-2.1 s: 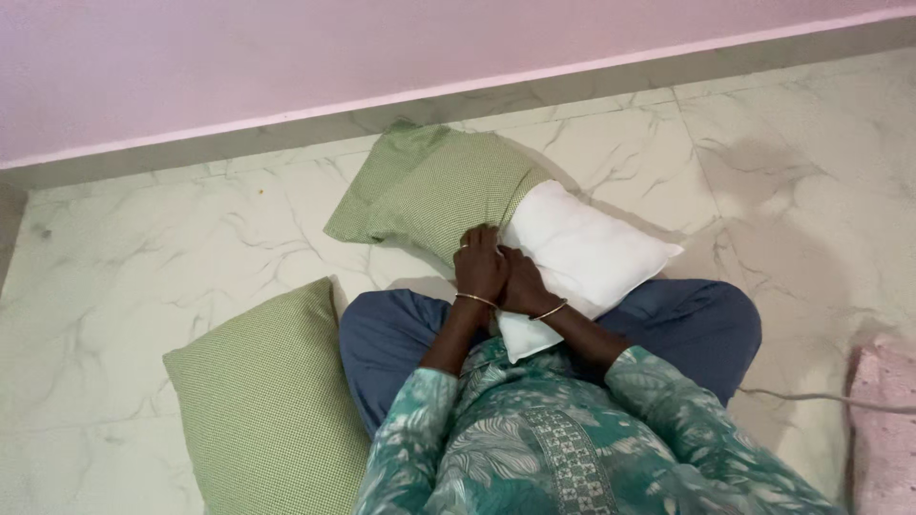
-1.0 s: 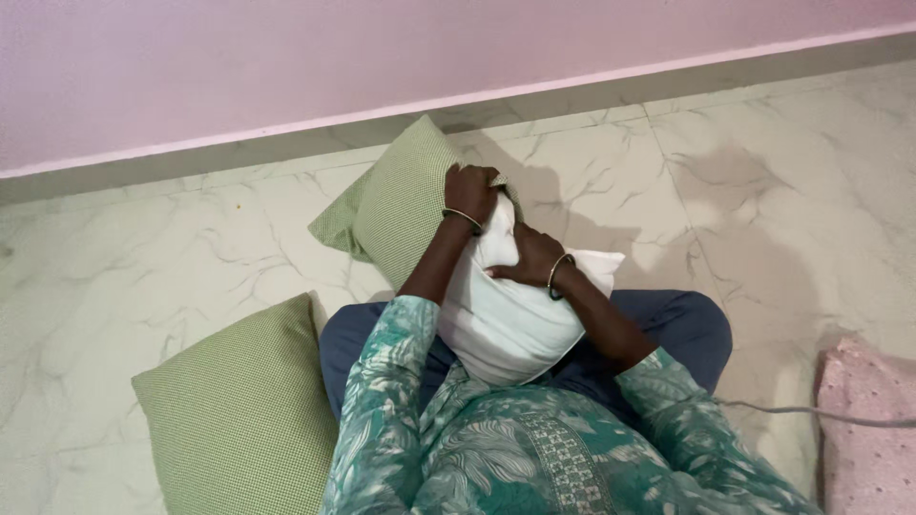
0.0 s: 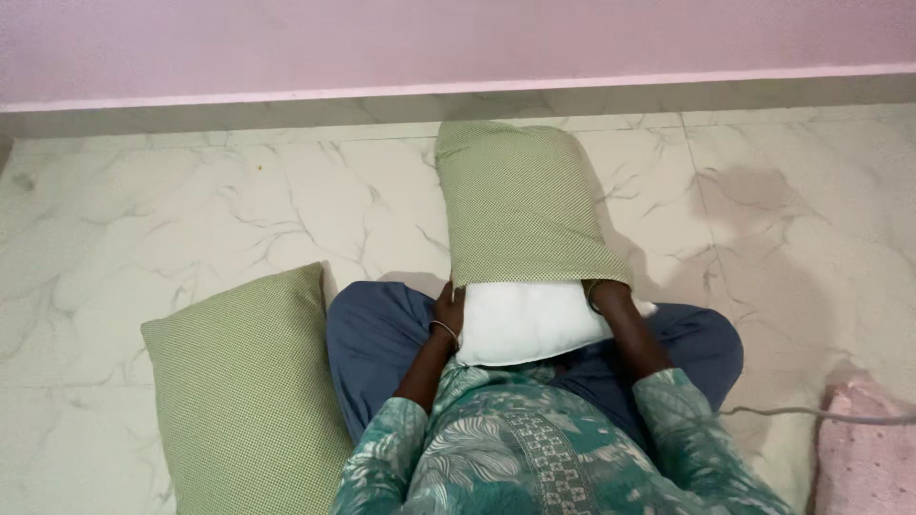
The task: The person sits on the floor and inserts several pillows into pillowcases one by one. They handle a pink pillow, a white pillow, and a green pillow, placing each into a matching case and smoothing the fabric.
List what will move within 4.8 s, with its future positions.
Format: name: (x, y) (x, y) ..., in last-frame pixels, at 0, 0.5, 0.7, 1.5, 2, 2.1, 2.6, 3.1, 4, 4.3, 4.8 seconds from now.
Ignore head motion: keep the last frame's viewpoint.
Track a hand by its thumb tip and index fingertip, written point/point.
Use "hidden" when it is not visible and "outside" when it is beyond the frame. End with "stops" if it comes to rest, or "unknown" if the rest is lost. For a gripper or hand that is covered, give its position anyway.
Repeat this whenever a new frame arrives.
green checked pillowcase: (522, 205) (544, 208) (533, 199) (519, 198) (470, 184) (459, 173) (503, 196) (532, 199) (501, 211) (495, 208) (482, 208)
white pillow: (530, 318) (598, 301) (610, 271) (552, 294) (532, 289) (533, 281) (497, 316) (518, 300) hidden hidden hidden
left hand: (462, 286)/(465, 282) (492, 288)/(496, 285) (513, 319)/(512, 307) (518, 271)/(526, 248) (514, 234)/(512, 196) (508, 210)/(524, 181) (578, 289)/(593, 265) (490, 275)/(473, 265) (466, 319)/(456, 312) (514, 330)/(506, 304) (499, 357)/(487, 327)
right hand: (575, 283)/(600, 261) (521, 300)/(512, 270) (511, 266)/(507, 238) (579, 286)/(571, 287) (550, 270)/(559, 247) (544, 275)/(553, 245) (543, 240)/(548, 224) (531, 288)/(518, 284) (466, 290)/(475, 280) (517, 331)/(528, 319) (536, 350)/(536, 327)

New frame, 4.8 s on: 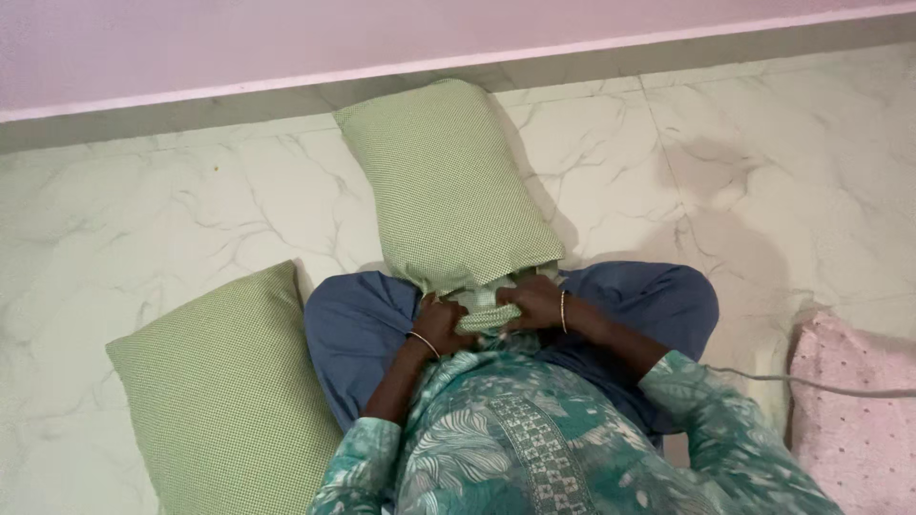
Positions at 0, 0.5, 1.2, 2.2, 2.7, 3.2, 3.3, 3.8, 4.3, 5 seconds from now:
green checked pillowcase: (444, 189) (461, 221) (469, 229) (520, 195) (530, 198) (507, 207) (506, 203) (519, 227) (510, 236) (518, 237)
left hand: (476, 339)/(462, 310) (418, 298)/(394, 317) (408, 297)/(393, 307) (471, 202)/(452, 173) (467, 224)/(454, 195) (465, 222)/(450, 196) (463, 219)/(449, 193) (468, 228)/(462, 206) (465, 233)/(458, 212) (459, 232)/(444, 201)
right hand: (513, 327)/(511, 305) (561, 271)/(565, 274) (541, 276)/(555, 264) (472, 301)/(488, 279) (433, 288)/(434, 246) (594, 184)/(629, 168) (608, 193)/(634, 188) (591, 239)/(627, 210) (553, 177)/(580, 154) (514, 311)/(530, 259)

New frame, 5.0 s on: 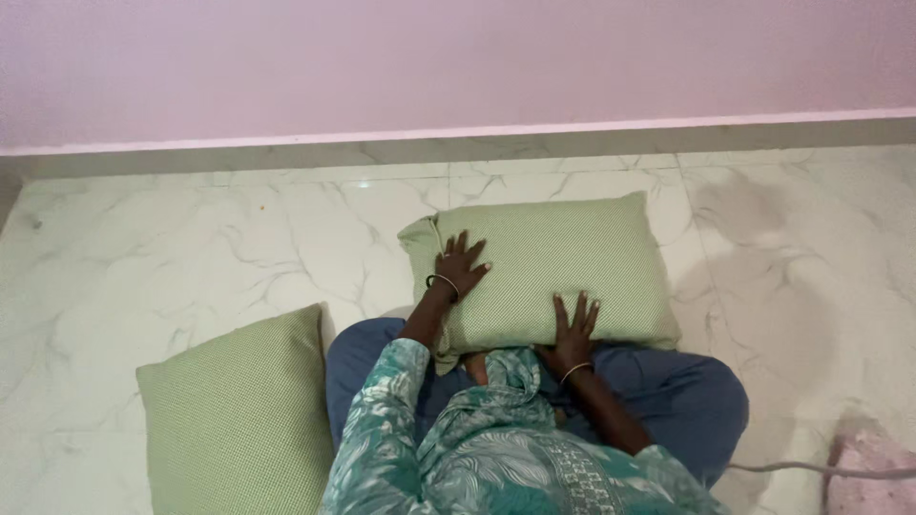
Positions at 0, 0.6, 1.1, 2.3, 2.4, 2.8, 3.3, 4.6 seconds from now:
green checked pillowcase: (544, 275) (535, 249) (565, 245) (542, 243) (541, 243) (563, 237) (729, 220) (790, 401)
green checked pillowcase: (236, 422) (236, 422) (236, 422) (236, 422) (236, 422) (236, 422) (236, 422) (236, 445)
left hand: (488, 264)/(477, 235) (483, 301)/(474, 298) (465, 305)/(460, 294) (457, 308)/(439, 301) (455, 307)/(434, 276) (449, 296)/(451, 272) (444, 283)/(450, 277) (311, 432)/(255, 423)
right hand: (534, 345)/(554, 297) (544, 280)/(543, 273) (596, 269)/(597, 269) (576, 309)/(602, 292) (570, 303)/(604, 262) (579, 282)/(599, 248) (730, 293)/(756, 276) (524, 310)/(525, 279)

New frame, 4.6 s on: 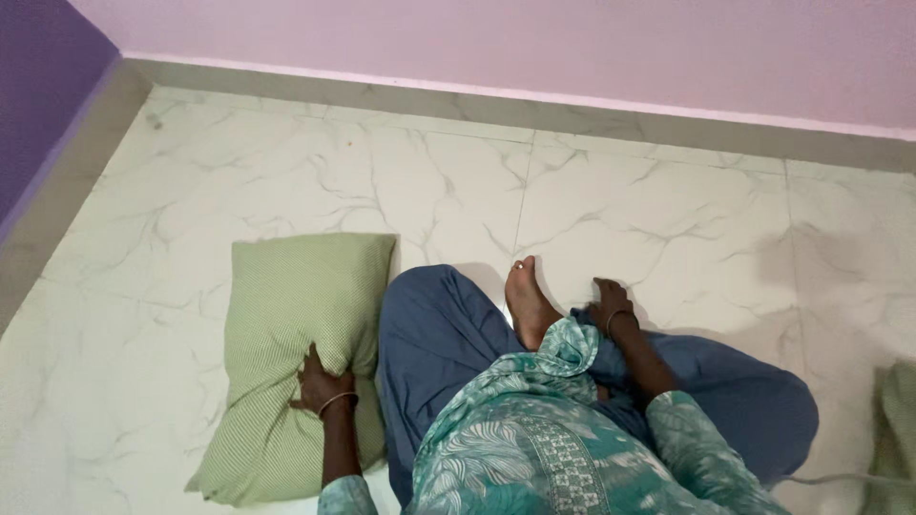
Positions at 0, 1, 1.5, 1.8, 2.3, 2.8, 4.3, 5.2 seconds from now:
green checked pillowcase: (298, 358) (596, 242) (624, 254) (620, 253) (610, 232) (625, 242) (566, 183) (563, 162)
left hand: (355, 365)/(310, 343) (502, 242)/(483, 231) (476, 217)/(470, 200) (520, 223)/(500, 194) (495, 239)/(479, 228) (557, 324)/(570, 298) (549, 337)/(555, 317) (554, 358)/(547, 342)
right hand: (583, 304)/(592, 273) (698, 289)/(694, 293) (762, 273)/(796, 263) (775, 219)/(790, 207) (696, 282)/(742, 294) (640, 295)/(645, 298) (606, 294)/(610, 267) (603, 237)/(609, 222)

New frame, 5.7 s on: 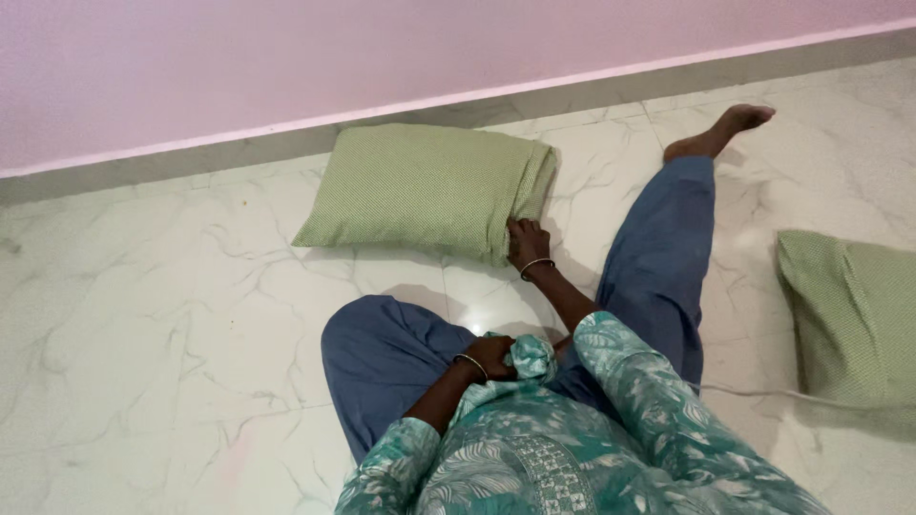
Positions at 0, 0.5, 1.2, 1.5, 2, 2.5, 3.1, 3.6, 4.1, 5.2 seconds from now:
green checked pillowcase: (426, 190) (426, 188) (429, 193) (427, 202) (434, 199) (442, 206) (452, 188) (442, 187) (455, 201) (371, 220)
white pillow: hidden (531, 176) (540, 193) (532, 237) (537, 246) (541, 270) (549, 242) (514, 263) (534, 277) (498, 225)
left hand: (514, 370)/(514, 342) (507, 340)/(505, 325) (505, 341)/(503, 319) (509, 287)/(495, 267) (486, 316)/(460, 258) (477, 335)/(475, 276) (509, 294)/(468, 249) (418, 262)/(399, 215) (469, 287)/(443, 243) (444, 218)/(421, 187)
right hand: (513, 248)/(509, 219) (572, 247)/(580, 243) (526, 272)/(524, 246) (511, 290)/(503, 283) (518, 276)/(517, 262) (567, 227)/(549, 223) (529, 257)/(540, 236) (532, 276)/(542, 250) (550, 256)/(561, 229) (559, 253)/(581, 222)

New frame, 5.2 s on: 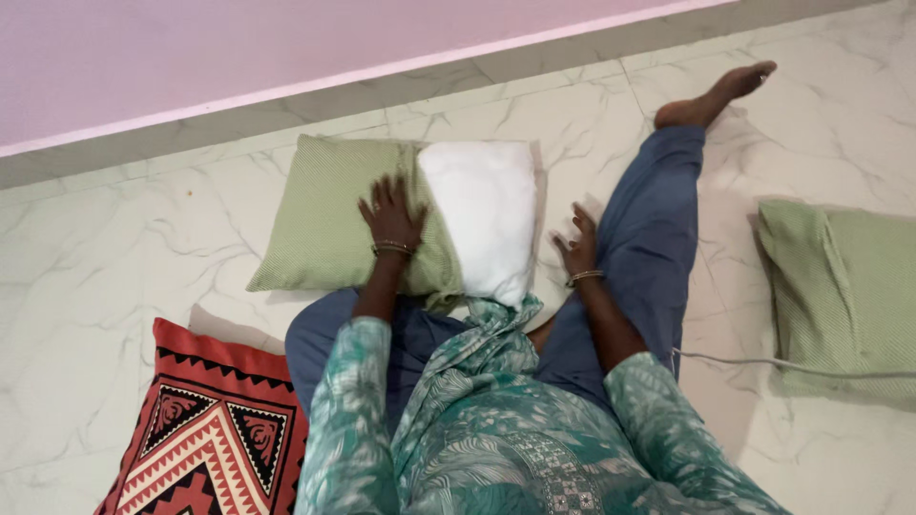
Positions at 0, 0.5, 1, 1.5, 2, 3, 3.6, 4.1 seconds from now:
green checked pillowcase: (351, 215) (360, 221) (361, 206) (393, 205) (389, 207) (392, 237) (371, 264) (378, 297)
white pillow: (484, 212) (492, 190) (484, 208) (490, 224) (489, 227) (550, 226) (487, 253) (466, 215)
left hand: (427, 208)/(401, 176) (465, 279)/(461, 238) (388, 255)/(322, 227) (392, 288)/(355, 265) (398, 286)/(373, 278) (505, 251)/(510, 225) (347, 184)/(347, 180) (389, 296)/(341, 251)
right hand: (547, 238)/(568, 205) (506, 265)/(491, 239) (528, 263)/(514, 243) (550, 276)/(554, 237) (449, 188)/(463, 135) (502, 268)/(519, 233) (495, 286)/(498, 266) (467, 283)/(473, 231)

